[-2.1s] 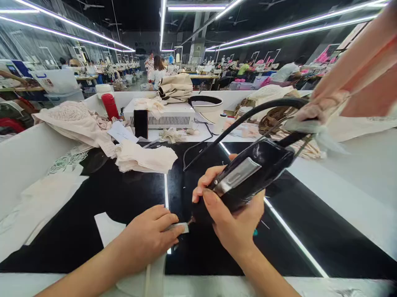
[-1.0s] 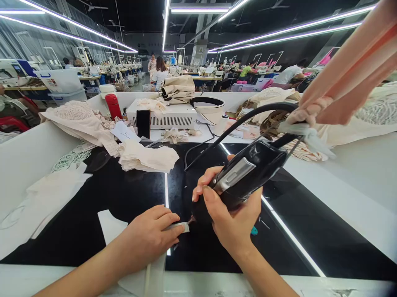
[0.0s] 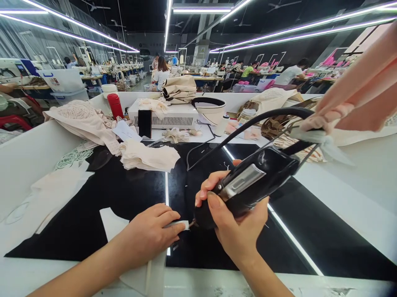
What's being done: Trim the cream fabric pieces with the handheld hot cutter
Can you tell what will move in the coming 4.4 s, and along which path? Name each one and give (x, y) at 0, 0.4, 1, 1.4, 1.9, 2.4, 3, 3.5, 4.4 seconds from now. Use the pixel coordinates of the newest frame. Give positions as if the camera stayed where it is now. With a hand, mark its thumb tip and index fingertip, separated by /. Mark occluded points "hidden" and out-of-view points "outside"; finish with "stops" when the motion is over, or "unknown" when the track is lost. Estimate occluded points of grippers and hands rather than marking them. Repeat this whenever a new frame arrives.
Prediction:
black handheld hot cutter: (247, 183) (252, 187) (261, 185) (258, 185) (258, 185) (247, 187) (250, 187) (250, 191) (257, 194)
cream fabric piece: (144, 243) (148, 242) (154, 245) (154, 247) (154, 248) (157, 252) (154, 251) (152, 248) (153, 248)
left hand: (179, 233)/(185, 226) (170, 235)/(177, 231) (169, 241)/(178, 237) (168, 245)/(180, 242) (166, 247)/(181, 243) (168, 252)/(183, 248) (165, 251)/(180, 247) (166, 246)/(180, 244) (160, 245)/(178, 238)
right hand: (205, 186)/(231, 178) (205, 190)/(235, 181) (214, 184)/(246, 163) (211, 188)/(245, 164) (209, 188)/(243, 165) (200, 192)/(230, 172) (206, 188)/(237, 164) (206, 195)/(235, 166) (209, 196)/(239, 171)

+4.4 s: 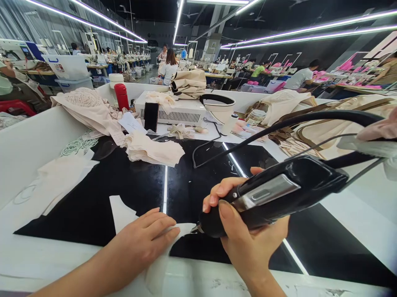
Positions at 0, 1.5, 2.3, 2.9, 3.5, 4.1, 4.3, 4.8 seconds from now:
black handheld hot cutter: (272, 195) (296, 238) (252, 195) (244, 200) (256, 215) (260, 207) (246, 193) (240, 194)
cream fabric piece: (154, 238) (146, 230) (149, 230) (148, 233) (155, 233) stops
left hand: (161, 236)/(179, 230) (189, 266)/(183, 237) (195, 272)/(183, 237) (189, 287)/(181, 246) (164, 246)/(170, 239) (179, 286)/(176, 244) stops
right hand: (218, 192)/(253, 170) (217, 218)/(276, 197) (198, 195)/(238, 172) (190, 198)/(230, 174) (192, 208)/(237, 184) (202, 199)/(242, 176) (197, 188)/(235, 169) (190, 192)/(227, 171)

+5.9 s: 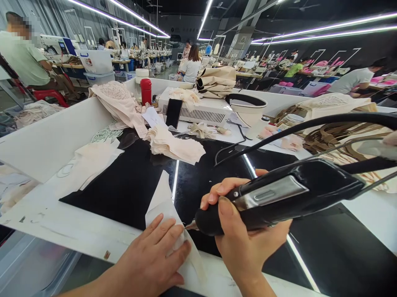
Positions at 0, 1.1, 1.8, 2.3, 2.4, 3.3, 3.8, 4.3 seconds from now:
black handheld hot cutter: (277, 196) (287, 191) (345, 204) (316, 196) (322, 200) (302, 211) (292, 193) (296, 191)
cream fabric piece: (171, 227) (174, 227) (179, 227) (177, 220) (177, 220) (177, 218) (178, 224) (182, 227)
left hand: (187, 279)/(189, 242) (158, 225)/(175, 230) (170, 216)/(170, 227) (197, 228)/(201, 230) (191, 223)/(198, 225) (190, 234)/(196, 226) (187, 237)/(198, 229) (192, 241)/(202, 232)
right hand: (221, 190)/(262, 172) (225, 189)/(268, 174) (267, 197)/(308, 173) (256, 191)/(287, 169) (249, 195)/(288, 171) (243, 201)/(279, 180) (241, 191)/(271, 167) (243, 189)/(272, 166)

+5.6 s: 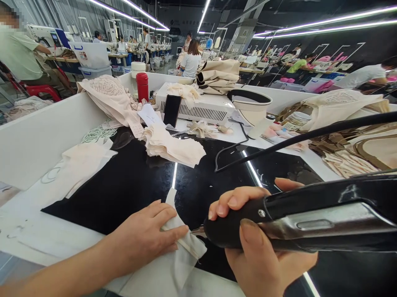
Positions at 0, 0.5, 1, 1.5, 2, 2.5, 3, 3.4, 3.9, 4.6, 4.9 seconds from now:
black handheld hot cutter: (311, 219) (302, 208) (285, 196) (290, 206) (301, 210) hidden (307, 207) (284, 194) (265, 179) (261, 168) (303, 162)
cream fabric piece: (180, 241) (181, 245) (181, 248) (177, 251) (177, 247) (177, 245) (178, 244) (181, 245) (183, 245) (181, 244) (176, 239)
left hand: (176, 240)/(185, 229) (178, 249)/(186, 233) (180, 247)/(188, 232) (166, 211)/(181, 212) (157, 207)/(174, 209) (158, 215)/(180, 221) (163, 224)/(181, 227) (165, 224)/(184, 227) (167, 224)/(185, 226) (160, 217)/(185, 223) (171, 208)/(178, 202)
right hand: (241, 209)/(276, 182) (236, 200)/(272, 174) (224, 193)/(261, 168) (226, 198)/(265, 172) (224, 201)/(264, 178) (223, 200)/(263, 180) (222, 198)/(261, 176) (221, 189)/(255, 169) (214, 177)/(245, 160) (211, 170)/(244, 155) (226, 170)/(257, 155)

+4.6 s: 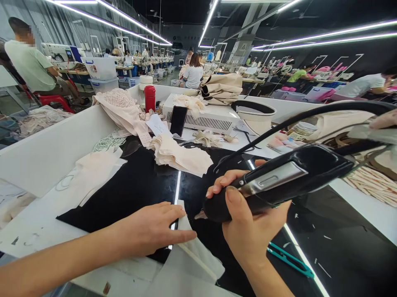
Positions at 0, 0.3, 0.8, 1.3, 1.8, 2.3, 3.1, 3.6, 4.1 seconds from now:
black handheld hot cutter: (276, 181) (298, 172) (345, 181) stops
cream fabric piece: (191, 257) (189, 255) (195, 263) (215, 261) (172, 254) (169, 202) (180, 153) (187, 156) (185, 155)
left hand: (169, 228)/(195, 234) (179, 219)/(186, 212) (181, 205)/(181, 208) (178, 218)/(160, 209) (166, 226)/(165, 215) (163, 176)/(149, 173) (154, 150)/(163, 151) (178, 147)/(182, 147) (140, 138)/(137, 134)
right hand: (224, 181)/(255, 167) (238, 181)/(267, 167) (223, 232)/(225, 206) (209, 210)/(190, 209) (163, 207)/(159, 209) (168, 200)/(173, 203) (199, 160)/(187, 157) (195, 161)/(184, 153) (188, 160)/(178, 152)

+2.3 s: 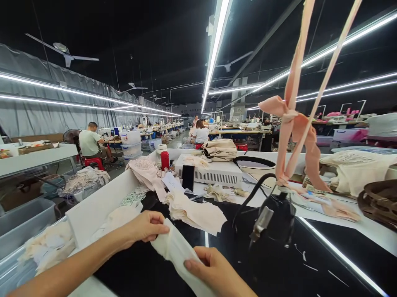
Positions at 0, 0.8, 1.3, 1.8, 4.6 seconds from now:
cream fabric piece: (179, 256) (190, 208) (197, 213) stops
left hand: (174, 230)/(163, 228) (168, 205)/(177, 206) (189, 203)/(193, 203) (156, 194)/(153, 189) (192, 270)/(184, 280)
right hand: (181, 261)/(189, 271) (213, 219)/(201, 214) (209, 220)/(197, 210) (202, 218)/(191, 209) (191, 271)/(187, 287)

